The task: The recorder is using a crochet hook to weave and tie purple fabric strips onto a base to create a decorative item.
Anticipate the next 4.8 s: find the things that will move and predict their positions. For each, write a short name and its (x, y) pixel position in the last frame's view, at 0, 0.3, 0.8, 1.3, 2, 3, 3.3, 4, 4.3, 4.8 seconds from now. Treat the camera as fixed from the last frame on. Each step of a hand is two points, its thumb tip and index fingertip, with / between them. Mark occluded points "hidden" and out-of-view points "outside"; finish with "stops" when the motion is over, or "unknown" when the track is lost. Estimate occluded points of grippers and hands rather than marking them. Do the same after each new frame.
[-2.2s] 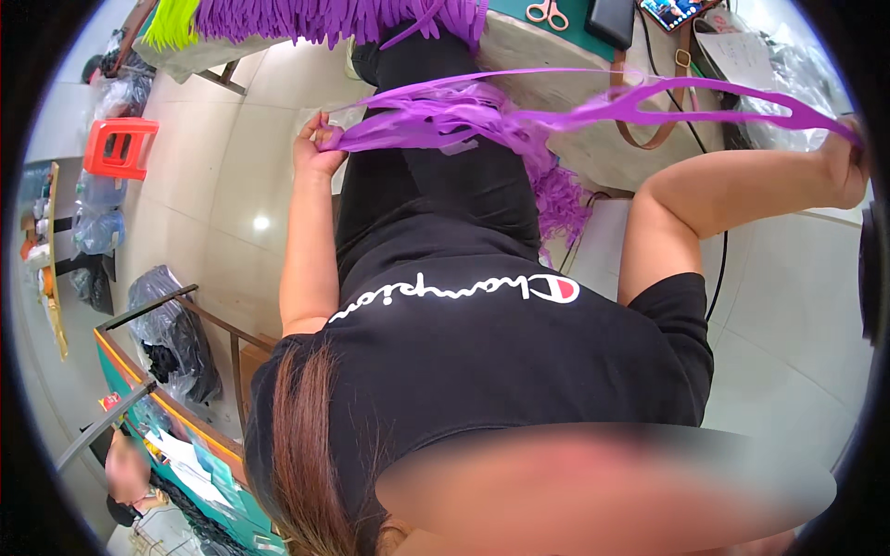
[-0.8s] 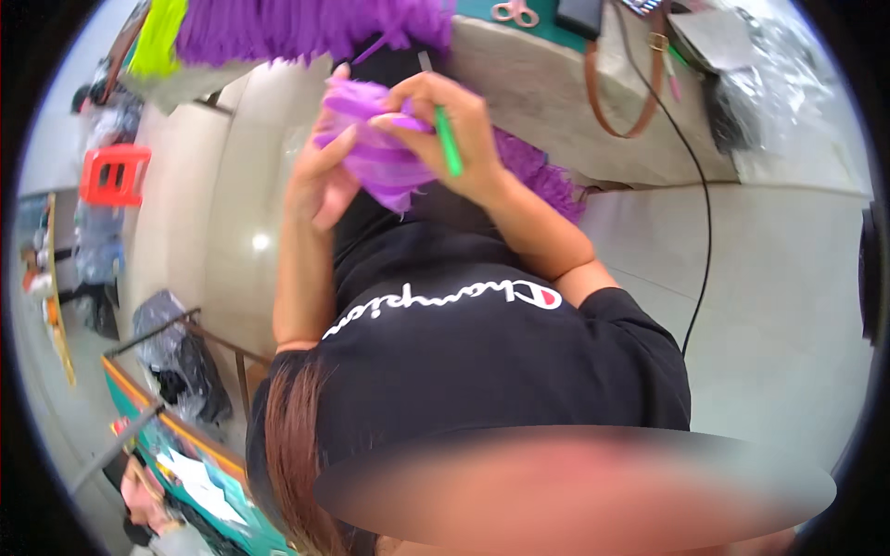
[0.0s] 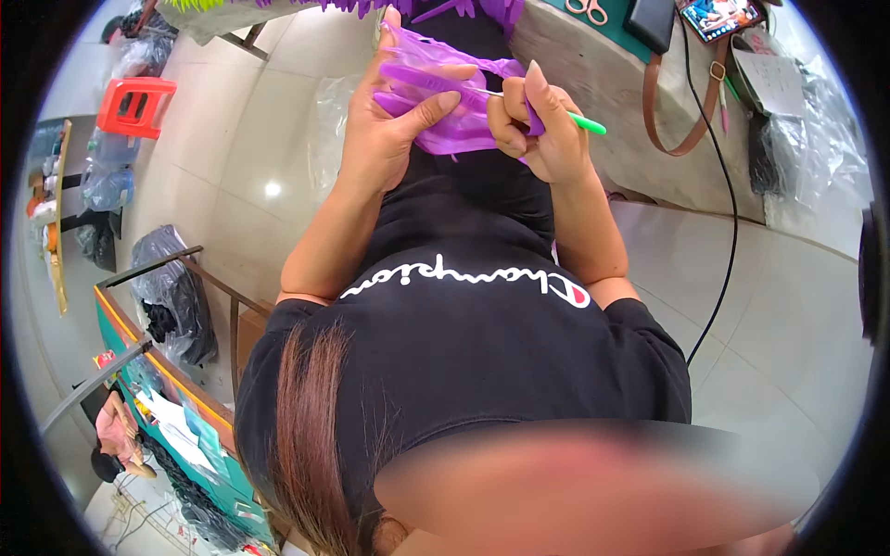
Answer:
green-handled crochet hook: (573, 120) (574, 121) (573, 111) (671, 41) (531, 167) (522, 103) (580, 131) (829, 266) (837, 284) (752, 170)
purple slitted sheet: (445, 104) (447, 105) (444, 103) (486, 144) (456, 114) (475, 116) (497, 117) (498, 90) (505, 100) (450, 78)
bunch of purple strips: (534, 120) (535, 120) (536, 115) (601, 86) hidden hidden hidden (726, 162) (756, 187) (651, 172)
left hand: (455, 93)/(395, 22) (452, 91)/(397, 20) (450, 95)/(399, 18) (456, 189)/(480, 168) (459, 68)/(462, 72) (490, 109)/(478, 47) (475, 98)/(457, 30) (311, 56)/(300, 44) (292, 70)/(282, 67) (424, 54)/outside
right hand: (548, 66)/(536, 125) (545, 67)/(535, 126) (541, 60)/(538, 119) outside/(641, 29) (470, 134)/(483, 130) (493, 58)/(507, 78) (540, 68)/(536, 100) (856, 217)/(839, 231) (860, 248)/(850, 255) (724, 106)/(702, 154)

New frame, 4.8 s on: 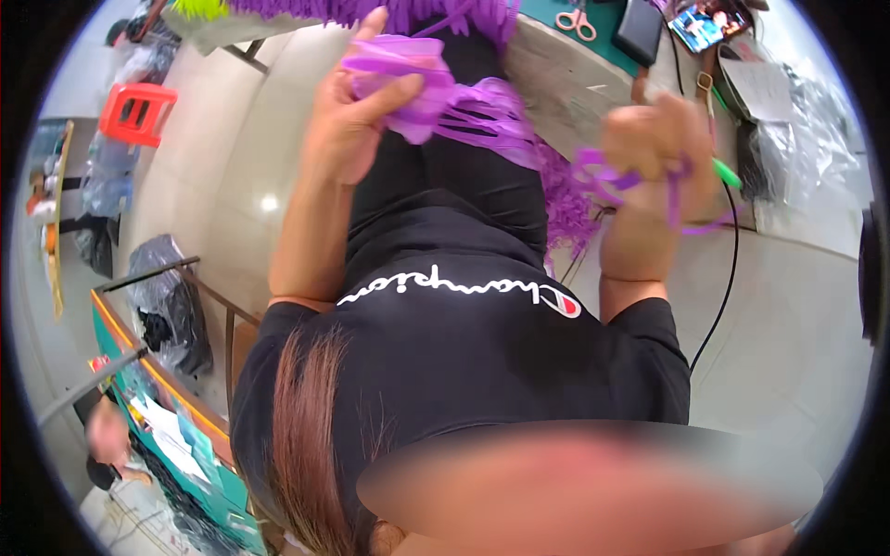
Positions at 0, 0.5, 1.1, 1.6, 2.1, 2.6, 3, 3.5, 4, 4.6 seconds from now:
green-handled crochet hook: (723, 171) (594, 114) (648, 42) (577, 169) (534, 180) (589, 102) (559, 98) (523, 111) (617, 131) (597, 123)
purple slitted sheet: (438, 100) (437, 119) (479, 176) (458, 135) (451, 139) (467, 132) (465, 131) (463, 121) stops
bunch of purple strips: (626, 181) (530, 167) (590, 94) (520, 183) (487, 187) (529, 108) (519, 66) (485, 70) (557, 104) (719, 174)
left hand: (414, 79)/(385, 22) (452, 110)/(412, 29) (437, 167)/(461, 147) (448, 94)/(453, 85) (450, 92)/(451, 84) (472, 106)/(472, 72) (465, 109)/(447, 54) (480, 128)/(467, 62) (435, 93)/(419, 36) (273, 93)/(266, 80)
right hand: (692, 113)/(674, 160) (543, 69)/(554, 125) (628, 5)/(631, 42) (528, 116)/(537, 159) (473, 144)/(492, 157) (545, 47)/(526, 77) (562, 43)/(514, 95) (500, 49)/(466, 82) (591, 54)/(557, 111) (847, 209)/(830, 221)

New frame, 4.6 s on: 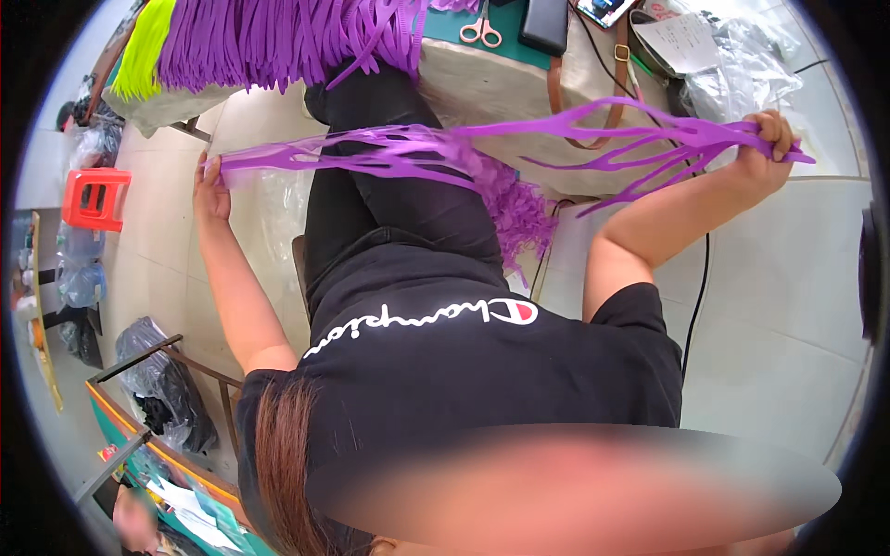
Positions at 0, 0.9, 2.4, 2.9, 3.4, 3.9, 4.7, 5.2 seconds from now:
green-handled crochet hook: (506, 127) (476, 124) (482, 211) (475, 210) (538, 102) (455, 100) (451, 112) (564, 98)
purple slitted sheet: (389, 153) (359, 142) (382, 151) (382, 150) (403, 161) (394, 133) (388, 137) (384, 143)
bunch of purple strips: (661, 142) (468, 180) (411, 208) (405, 206) (488, 171) (407, 83) (405, 89) (506, 151)
left hand: (217, 159)/(209, 148) (387, 148)/(328, 63) (369, 127)/(370, 113) (371, 126)/(367, 118) (376, 130)/(374, 105) (403, 142)/(379, 95) (402, 158)/(375, 94) (287, 130)/(280, 121)
right hand: (801, 135)/(786, 153) (473, 73)/(476, 145) (421, 181)/(441, 190) (407, 178)/(438, 188) (497, 79)/(478, 144) (433, 48)/(396, 109) (432, 54)/(405, 109) (527, 43)/(506, 96)

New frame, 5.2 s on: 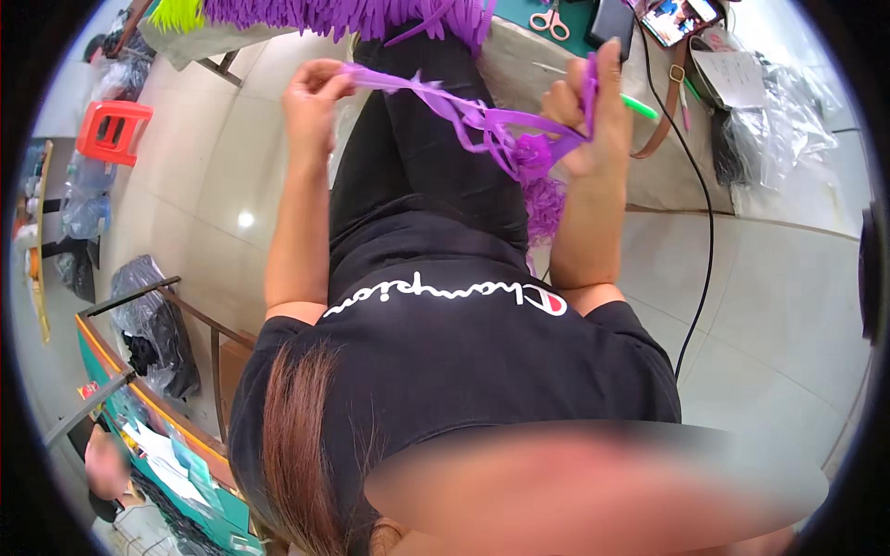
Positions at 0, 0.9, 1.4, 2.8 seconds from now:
green-handled crochet hook: (630, 103) hidden hidden (595, 228)
purple slitted sheet: (445, 108) (464, 124) (464, 124) (554, 228)
bunch of purple strips: (567, 139) (549, 7) outside hidden
left hand: (341, 79)/(334, 69) (409, 93)/(410, 33) (457, 56)/(457, 34) (524, 236)/(540, 220)

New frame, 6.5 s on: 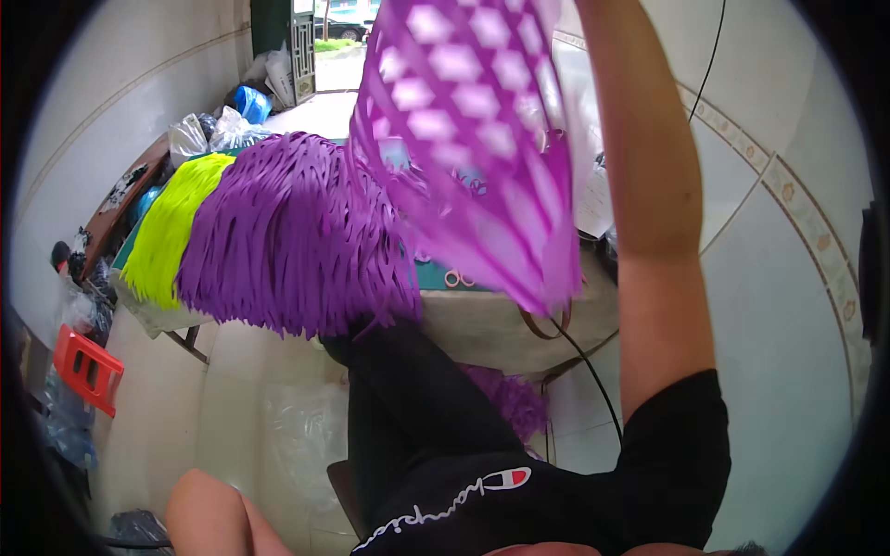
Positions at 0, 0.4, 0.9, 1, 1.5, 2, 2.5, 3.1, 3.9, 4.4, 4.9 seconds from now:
green-handled crochet hook: hidden (547, 354) (520, 362) (513, 347) (523, 354) (513, 372) (501, 405) (503, 397) (515, 367) (512, 369) (529, 276)
purple slitted sheet: (473, 146) (445, 440) (446, 418) (434, 406) (452, 414) (441, 412) (435, 427) (448, 426) (434, 416) (433, 418) (471, 448)
right hand: outside (503, 327)/(503, 338) (474, 353)/(498, 359) (483, 339)/(497, 345) (486, 351)/(501, 353) (465, 378)/(498, 373) (452, 405)/(487, 400) (458, 390)/(488, 391) (489, 374)/(478, 366) (482, 374)/(476, 368) (509, 282)/(502, 285)

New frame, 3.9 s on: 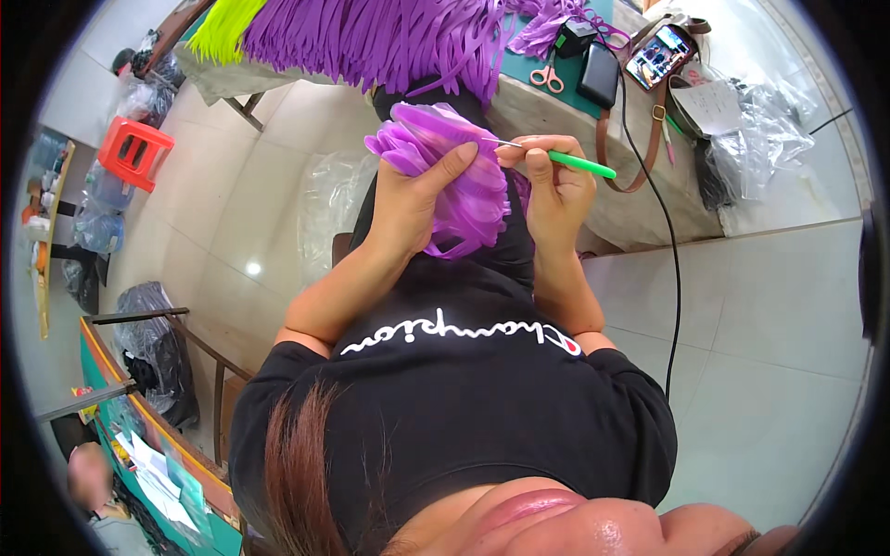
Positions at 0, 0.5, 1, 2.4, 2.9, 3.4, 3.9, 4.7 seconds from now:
green-handled crochet hook: (567, 160) (564, 165) (621, 94) (550, 195) (622, 199) (689, 206) (560, 206) (637, 113)
purple slitted sheet: (452, 174) (450, 177) (478, 236) (467, 202) (458, 191) (468, 204) (457, 200) (496, 217)
left hand: (470, 148)/(461, 127) (471, 154)/(460, 129) (491, 266)/(498, 245) (467, 178)/(458, 126) (399, 131)/(352, 93) (418, 152)/(391, 118) (462, 170)/(424, 107) (472, 241)/(489, 218)
right hand: (535, 150)/(527, 142) (527, 152)/(523, 145) (597, 88)/(588, 88) (498, 179)/(532, 185) (757, 213)/(746, 221) (705, 160)/(657, 178) (553, 172)/(512, 213) (628, 75)/(605, 112)

